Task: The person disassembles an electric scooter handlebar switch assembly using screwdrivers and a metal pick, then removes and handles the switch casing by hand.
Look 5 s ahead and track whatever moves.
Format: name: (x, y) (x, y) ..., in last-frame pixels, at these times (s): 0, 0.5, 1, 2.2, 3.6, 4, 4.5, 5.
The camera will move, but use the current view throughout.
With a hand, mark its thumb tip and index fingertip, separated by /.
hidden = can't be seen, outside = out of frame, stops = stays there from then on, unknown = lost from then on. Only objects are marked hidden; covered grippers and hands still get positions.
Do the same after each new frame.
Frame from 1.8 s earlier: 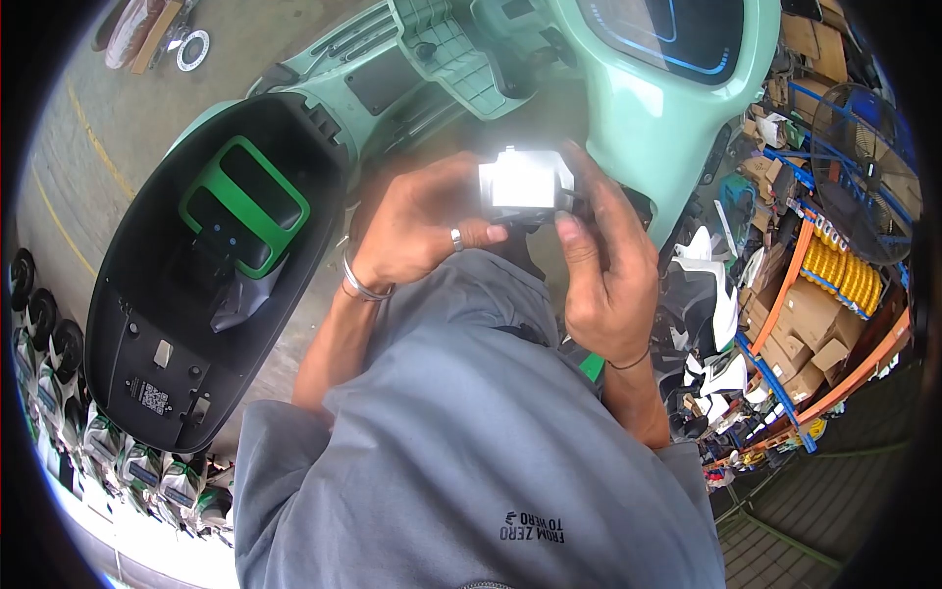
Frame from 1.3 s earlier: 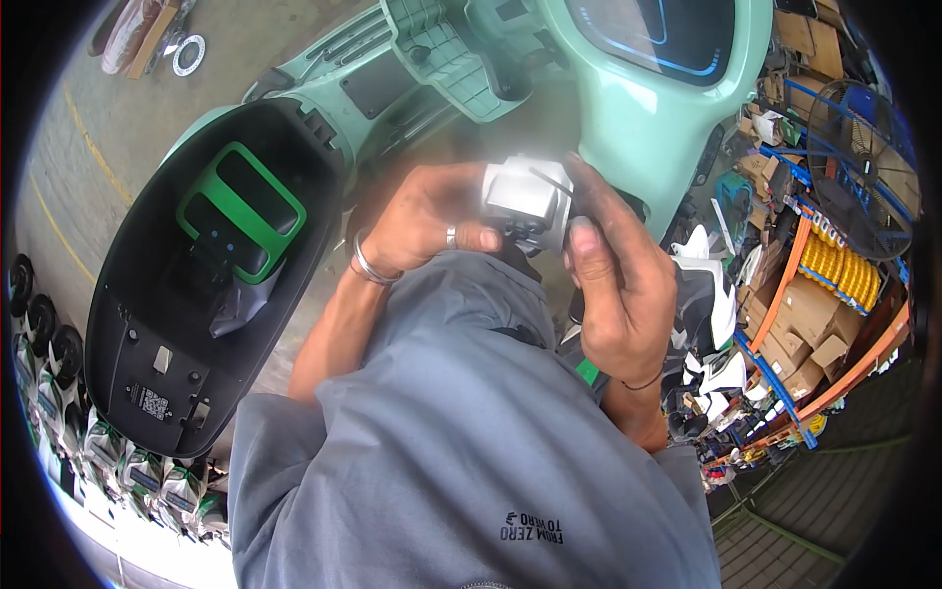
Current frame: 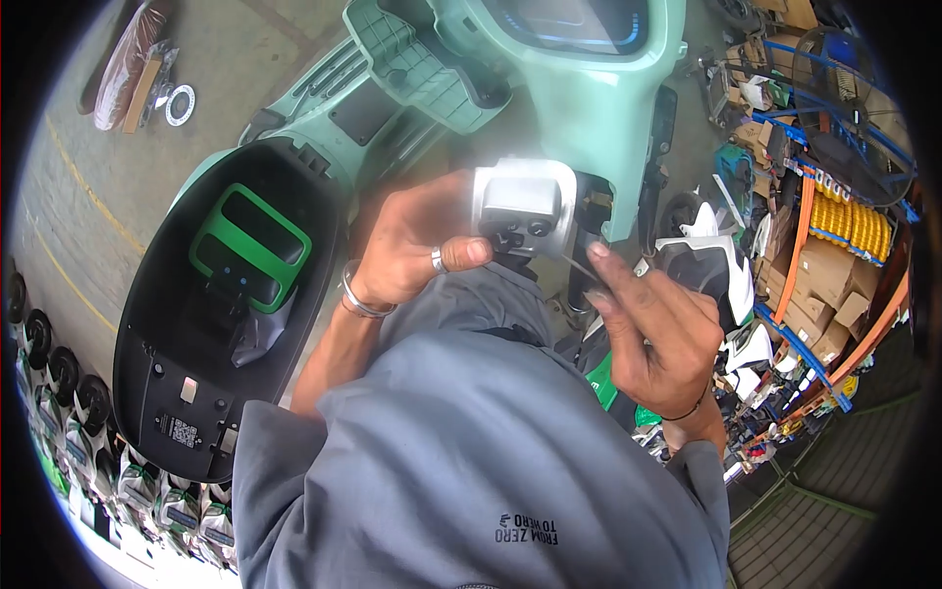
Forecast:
silver handlebar switch assembly: (523, 208) (524, 207) (527, 211) (534, 210) (527, 191) (528, 192) (527, 177) (530, 176)
thin metal pick: (586, 272) (558, 260) (559, 259) (563, 257) (550, 235) (544, 232) (524, 223) (527, 223)
left hand: (487, 256)/(501, 185) (491, 259)/(502, 193) (497, 271)/(488, 223) (500, 269)/(494, 215) (482, 242)/(501, 179) (479, 230)/(500, 171) (454, 184)/(502, 148) (451, 174)/(509, 146)
right hand: (611, 292)/(603, 239) (573, 282)/(582, 266) (580, 276)/(584, 270) (581, 274)/(585, 269) (565, 251)/(569, 237) (560, 248)/(586, 248) (544, 229)/(582, 247) (543, 235)/(591, 252)

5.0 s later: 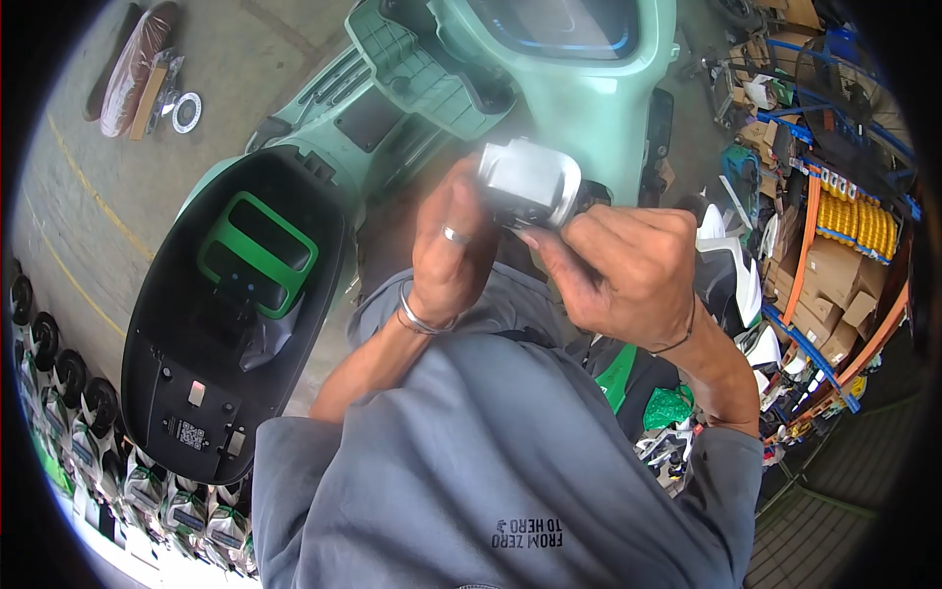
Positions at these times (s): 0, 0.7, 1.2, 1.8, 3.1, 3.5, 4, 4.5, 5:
silver handlebar switch assembly: (527, 183) (514, 178) (503, 178) (459, 170) (488, 176) (498, 174) (513, 179) stops
thin metal pick: (524, 230) (564, 251) (412, 183) (411, 160) hidden hidden hidden hidden hidden
screwdriver with brown-yellow handle: hidden hidden hidden hidden (375, 259) (578, 360) (590, 302) (588, 308) (587, 287)
left hand: (449, 183)/(507, 153) (446, 177)/(494, 147) (454, 166)/(502, 166) (436, 156)/(478, 154) (441, 134)/(483, 136) (462, 113)/(501, 132) (467, 120)/(509, 137) (474, 124)/(508, 153) (468, 119)/(499, 147)
right hand: (541, 241)/(588, 258) (585, 274)/(609, 285) (414, 190)/(423, 189) (412, 148)/(412, 152) (385, 266)/(392, 241) (598, 391)/(612, 352) (603, 341)/(637, 309) (600, 344)/(630, 318) (590, 315)/(597, 255)

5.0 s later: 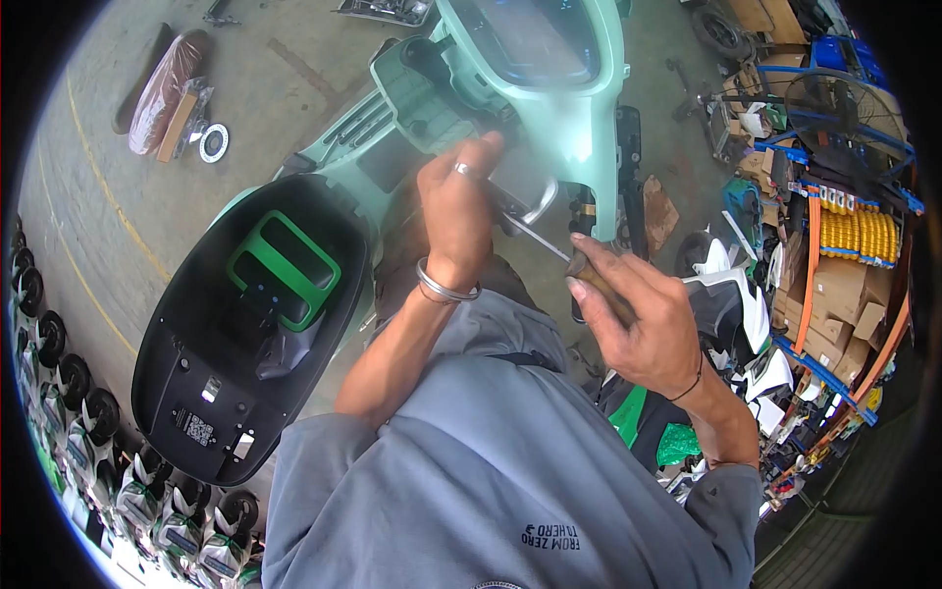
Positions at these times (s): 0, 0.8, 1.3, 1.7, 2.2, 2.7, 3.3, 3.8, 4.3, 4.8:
silver handlebar switch assembly: (518, 188) (530, 173) (531, 175) (499, 173) (505, 160) (505, 161) (497, 163) (498, 162) (506, 161) (510, 190)
screwdriver with brown-yellow handle: (578, 267) (594, 277) (585, 259) (581, 240) (586, 231) (589, 219) (574, 233) (575, 230) (584, 219) (616, 179)
left hand: (478, 137)/(502, 161) (485, 128)/(500, 154) (510, 131)/(504, 163) (474, 126)/(503, 155) (424, 112)/(484, 150) (420, 114)/(480, 154) (422, 114)/(469, 149) (445, 112)/(486, 160) (424, 107)/(482, 150) (439, 127)/(481, 140)
right hand: (583, 291)/(585, 238) (591, 317)/(596, 256) (583, 301)/(599, 246) (599, 275)/(603, 228) (598, 270)/(604, 230) (600, 245)/(601, 240) (576, 269)/(589, 225) (582, 264)/(588, 223) (588, 244)/(591, 223) (584, 234)/(603, 189)

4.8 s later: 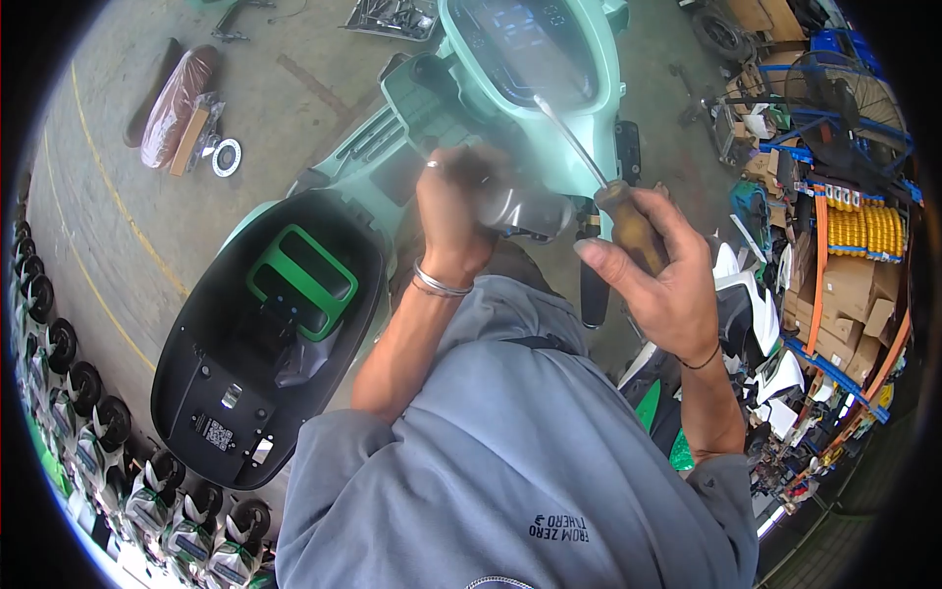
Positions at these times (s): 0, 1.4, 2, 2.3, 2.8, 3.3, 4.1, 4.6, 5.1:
silver handlebar switch assembly: (518, 206) (507, 214) (514, 214) (514, 214) (514, 214) (514, 214) (530, 250) (528, 239) (530, 238)
screwdriver with brown-yellow handle: (611, 194) (511, 293) (469, 237) (455, 212) (440, 191) (440, 191) hidden hidden hidden
left hand: (451, 147)/(491, 158) (460, 201)/(474, 205) (421, 237)/(420, 231) (414, 223)/(410, 226) (424, 245)/(420, 242) (467, 260)/(441, 232) (506, 204)/(540, 223) (495, 203)/(535, 206) (502, 201)/(548, 205)
right hand: (586, 244)/(603, 202) (504, 318)/(512, 290) (468, 232)/(468, 238) (454, 203)/(453, 210) (450, 196)/(452, 196) (496, 259)/(500, 246) (567, 291)/(580, 249) (547, 281)/(561, 246) (545, 278)/(561, 253)

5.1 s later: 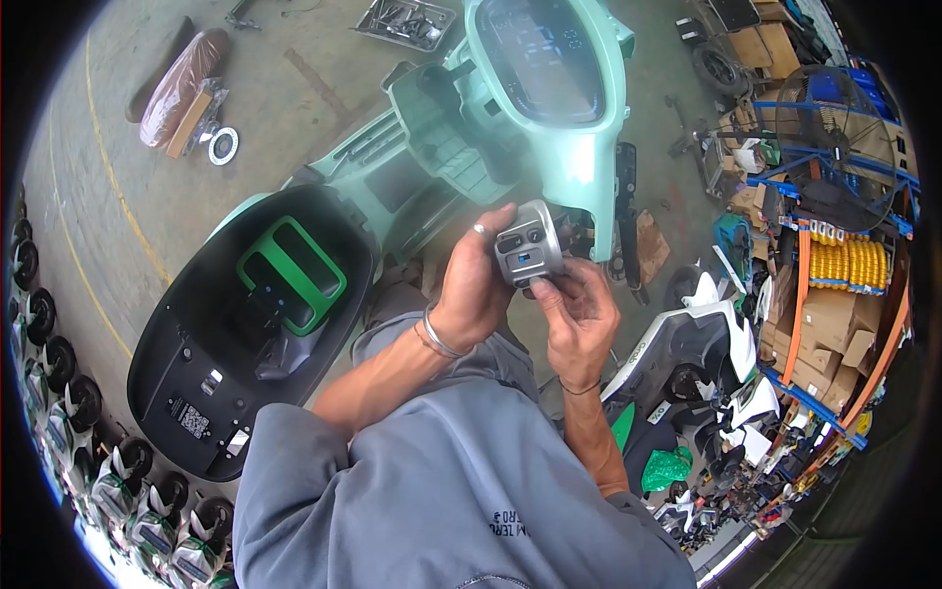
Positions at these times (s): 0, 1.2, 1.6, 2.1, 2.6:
silver handlebar switch assembly: (527, 246) (533, 251) (540, 252) (587, 263) (615, 256)
left hand: (506, 207)/(547, 216) (487, 208)/(543, 220) (490, 218)/(554, 228) (577, 308)/(585, 238) (607, 302)/(592, 226)
right hand: (539, 284)/(555, 262) (539, 303)/(564, 279) (531, 304)/(569, 277) (588, 298)/(608, 271) (617, 301)/(618, 272)

